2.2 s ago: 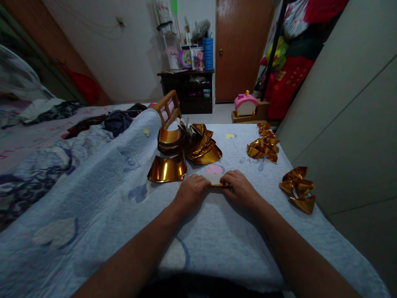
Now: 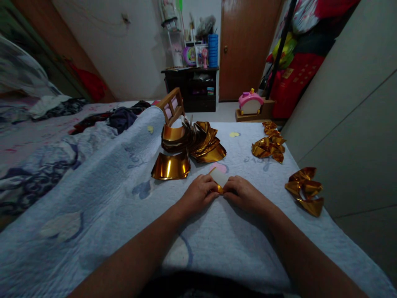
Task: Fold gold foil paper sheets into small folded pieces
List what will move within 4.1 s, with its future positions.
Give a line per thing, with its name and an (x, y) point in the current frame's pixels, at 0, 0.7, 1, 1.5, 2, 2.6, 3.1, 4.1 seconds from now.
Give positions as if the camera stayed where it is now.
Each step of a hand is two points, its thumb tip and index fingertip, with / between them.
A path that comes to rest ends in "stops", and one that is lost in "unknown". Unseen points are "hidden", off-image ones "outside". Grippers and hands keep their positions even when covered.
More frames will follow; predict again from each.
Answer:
left hand: (218, 194)/(219, 195) (219, 193)/(218, 195) (218, 192)/(217, 195) (218, 192)/(217, 193) (219, 194)/(223, 192) (219, 194)/(223, 191) (219, 195)/(223, 191) (216, 194)/(215, 163)
right hand: (226, 194)/(223, 197) (226, 191)/(225, 196) (225, 189)/(226, 194) (225, 189)/(227, 194) (226, 189)/(227, 188) (221, 189)/(225, 181) (228, 191)/(225, 177) (227, 192)/(227, 183)

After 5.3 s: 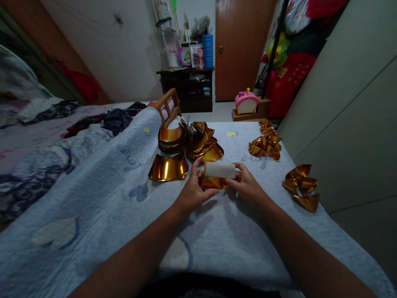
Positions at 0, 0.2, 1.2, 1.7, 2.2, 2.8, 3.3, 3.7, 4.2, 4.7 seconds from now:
gold foil paper sheet with white back: (219, 175) (220, 177) (223, 182) (219, 185) (218, 186) stops
left hand: (217, 190)/(204, 158) (206, 192)/(215, 172) (218, 194)/(223, 195) (219, 197)/(220, 197) (216, 197)/(216, 197) (213, 196)/(213, 197) (213, 194)/(212, 195) stops
right hand: (224, 180)/(228, 169) (228, 179)/(228, 167) (229, 181)/(229, 174) (228, 193)/(223, 194) (220, 196)/(220, 198) (218, 195)/(220, 199) (217, 193)/(220, 194) (220, 190)/(220, 194) (219, 190)/(220, 193) (220, 190)/(219, 190)

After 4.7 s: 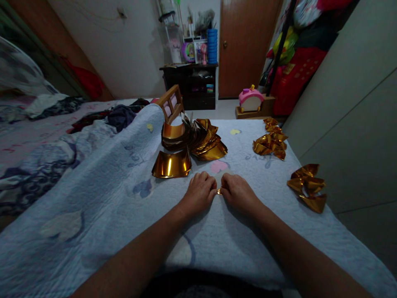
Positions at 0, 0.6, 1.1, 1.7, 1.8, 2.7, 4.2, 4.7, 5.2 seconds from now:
gold foil paper sheet with white back: (219, 185) (220, 186) (220, 185) (223, 186) (223, 187) (226, 183) (220, 179) (218, 176) (217, 180)
left hand: (216, 190)/(215, 190) (216, 190)/(221, 193) (218, 191)/(222, 192) (218, 191)/(223, 192) (218, 191)/(222, 192) (222, 195)/(224, 192) (215, 180)/(219, 173) (219, 181)/(217, 167) (215, 186)/(223, 173)
right hand: (223, 188)/(223, 188) (225, 189)/(223, 191) (222, 189)/(220, 183) (226, 189)/(214, 173) (227, 190)/(216, 171) (237, 189)/(231, 185) (231, 186)/(228, 187) (219, 194)/(218, 182) (222, 199)/(219, 196)

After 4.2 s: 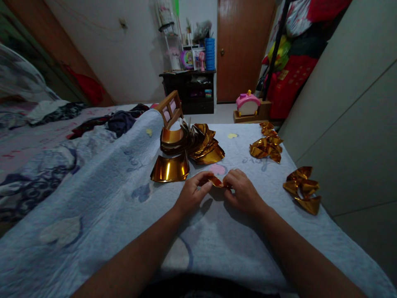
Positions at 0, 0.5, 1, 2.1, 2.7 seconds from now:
left hand: (212, 183)/(216, 176) (216, 184)/(214, 171) (213, 189)/(220, 177) (211, 194)/(215, 191) (212, 194)/(212, 196)
right hand: (228, 189)/(225, 190) (217, 197)/(216, 185) (219, 202)/(216, 199) (219, 192)/(214, 194) (218, 191)/(217, 194)

